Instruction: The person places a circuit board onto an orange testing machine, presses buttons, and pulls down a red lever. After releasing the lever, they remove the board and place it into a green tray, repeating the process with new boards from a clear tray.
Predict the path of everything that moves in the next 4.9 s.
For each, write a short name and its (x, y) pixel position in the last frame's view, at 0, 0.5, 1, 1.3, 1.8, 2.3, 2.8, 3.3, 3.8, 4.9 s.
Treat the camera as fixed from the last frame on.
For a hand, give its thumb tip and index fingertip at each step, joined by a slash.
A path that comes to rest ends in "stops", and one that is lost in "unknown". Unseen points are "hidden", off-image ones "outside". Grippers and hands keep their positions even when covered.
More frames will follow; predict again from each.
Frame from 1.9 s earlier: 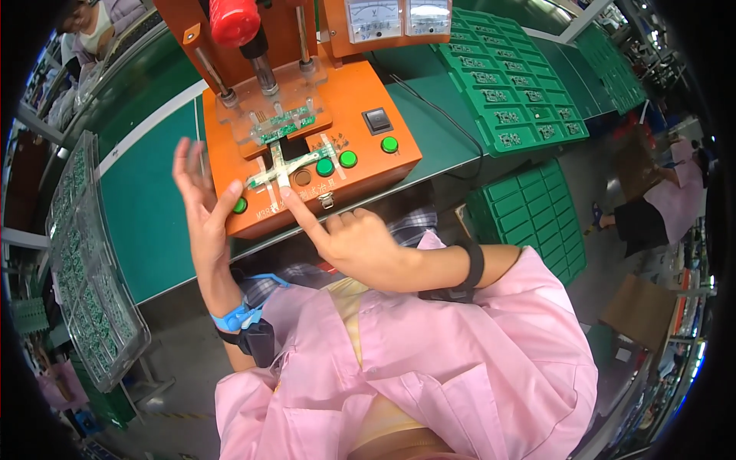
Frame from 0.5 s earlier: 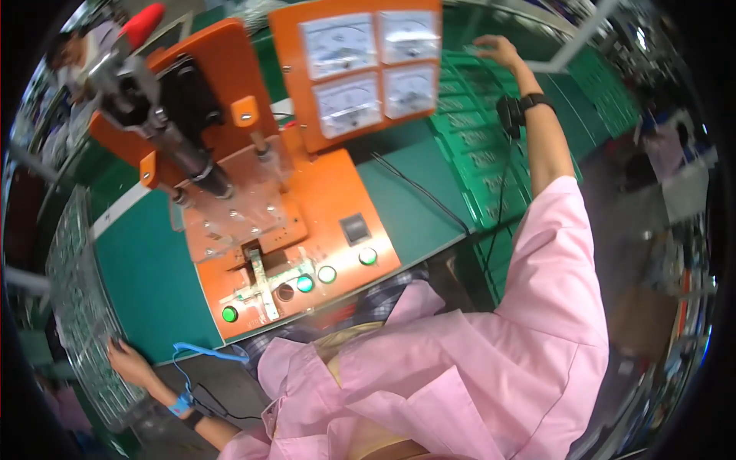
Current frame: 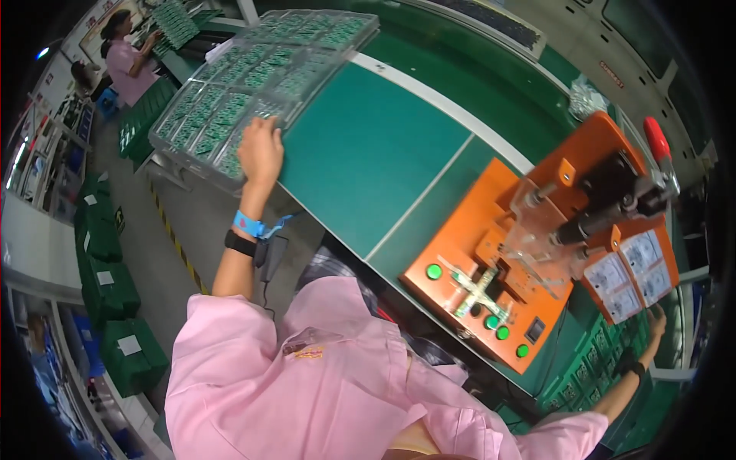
green circuit board: hidden hidden hidden hidden (198, 146) (373, 182) (409, 114) (447, 108) (507, 259) (511, 269)
green circuit board: hidden hidden hidden hidden hidden (345, 209) (396, 214) stops
green circuit board: hidden hidden hidden hidden hidden (375, 201) (386, 132) (400, 148) stops
green circuit board: hidden hidden hidden hidden hidden hidden (382, 121) (399, 132) stops
left hand: (271, 134)/(268, 122) (199, 143)/(204, 121) (225, 119)/(235, 101) (201, 156)/(224, 119) (198, 160)/(206, 139) (356, 218)/(379, 183) (405, 119)/(405, 122) (426, 112)/(431, 102) (486, 264)/(502, 239) unknown

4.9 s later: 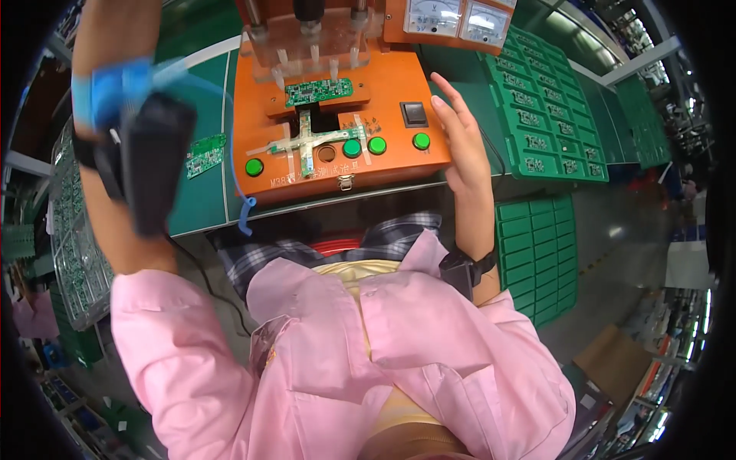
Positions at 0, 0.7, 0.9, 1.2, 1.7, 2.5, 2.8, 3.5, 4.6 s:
green circuit board: (319, 91) (319, 91) (319, 91) (319, 91) (319, 91) (319, 91) (319, 91) (333, 74) hidden
green circuit board: (205, 163) (205, 163) (205, 163) (205, 163) (205, 163) (205, 163) (204, 159) (203, 154) (327, 89)
right hand: (436, 98)/(434, 78) (401, 141)/(410, 86) (344, 200)/(353, 150) (329, 194)/(351, 146) (412, 99)/(418, 87) (341, 216)/(315, 165) (379, 112)/(376, 78) (324, 87)/(341, 61) (547, 143)/(553, 120)

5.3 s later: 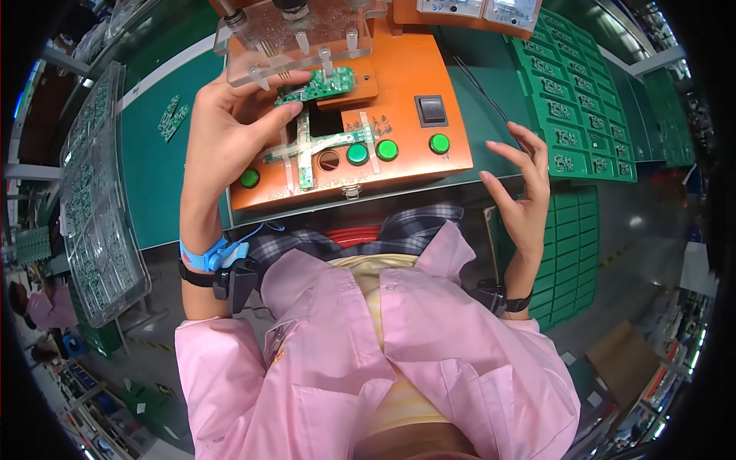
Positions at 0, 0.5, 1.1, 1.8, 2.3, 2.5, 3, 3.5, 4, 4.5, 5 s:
right hand: (484, 175)/(491, 147) (481, 175)/(489, 145) (464, 98)/(456, 69) (364, 205)/(359, 151) (367, 193)/(374, 139) (433, 89)/(442, 76) (431, 88)/(444, 67) (363, 224)/(314, 185) (356, 213)/(316, 158) (356, 217)/(314, 174) (360, 92)/(354, 59)

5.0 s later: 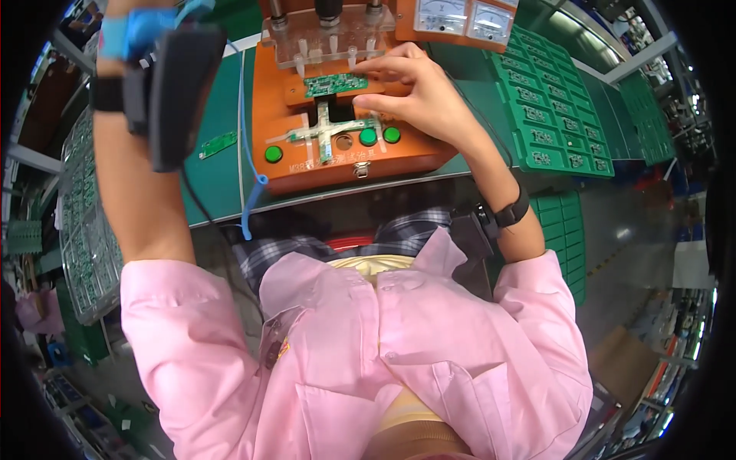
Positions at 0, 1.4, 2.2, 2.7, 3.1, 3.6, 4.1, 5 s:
green circuit board: (217, 144) (256, 96) (343, 85) stops
left hand: outside (232, 126)/(237, 107) (311, 100)/(315, 86) unknown
right hand: (371, 94)/(367, 67) (601, 120)/(602, 104) (497, 163)/(506, 143) (451, 104)/(446, 82) (426, 107)/(433, 68) (358, 196)/(367, 142) (360, 185)/(375, 136) (365, 200)/(335, 161)

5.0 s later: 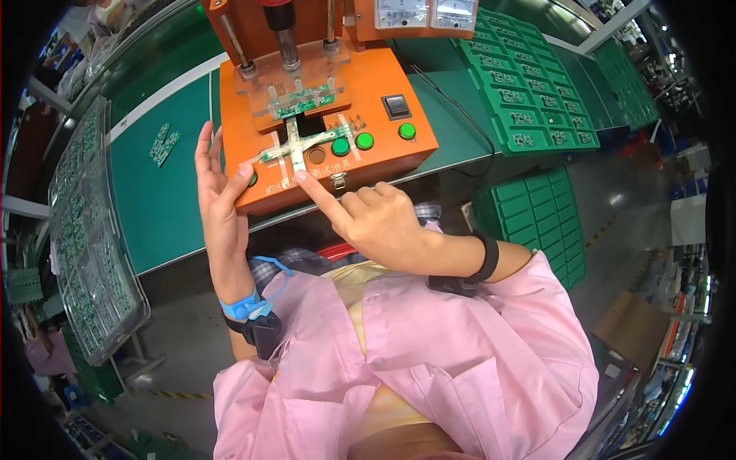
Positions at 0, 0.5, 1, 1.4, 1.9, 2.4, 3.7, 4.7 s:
green circuit board: (305, 100) (305, 100) (300, 97) (296, 95) (293, 89) (560, 74) hidden hidden
green circuit board: (167, 148) (167, 148) (167, 146) (167, 144) (167, 135) (198, 152) (304, 99) (304, 99)
right hand: (344, 210)/(306, 176) (339, 212)/(305, 177) (313, 97)/(318, 67) (294, 110)/(297, 82) (304, 104)/(314, 76) (560, 81)/(560, 70) (418, 109)/(411, 84) (343, 204)/(342, 150)

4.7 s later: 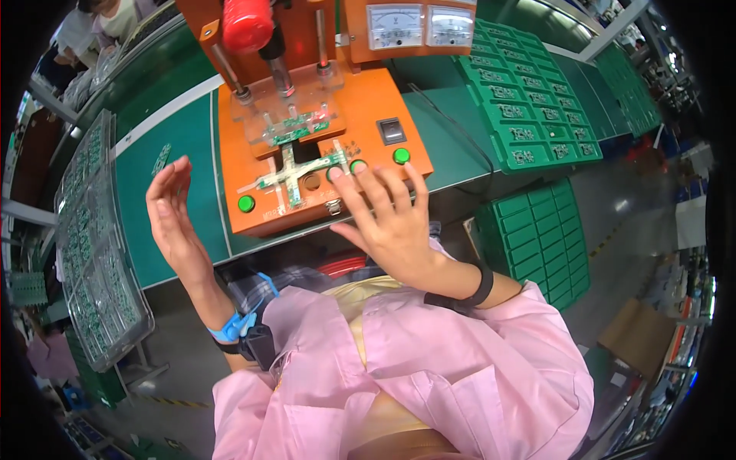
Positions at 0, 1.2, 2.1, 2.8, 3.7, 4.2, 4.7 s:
green circuit board: (300, 127) (300, 127) (297, 122) (400, 86) hidden hidden hidden
green circuit board: (161, 159) (161, 159) hidden (167, 148) (298, 133) (300, 126) (307, 120)
left hand: (159, 203)/(165, 163) (251, 198)/(211, 148) outside (165, 170)/(163, 155) (265, 158)/(273, 131) (270, 149)/(271, 133) unknown
right hand: (340, 229)/(336, 177) (351, 227)/(304, 192) (324, 120)/(320, 93) (398, 102)/(395, 75) (548, 87)/(548, 69) (467, 171)/(467, 147) (414, 123)/(414, 97)

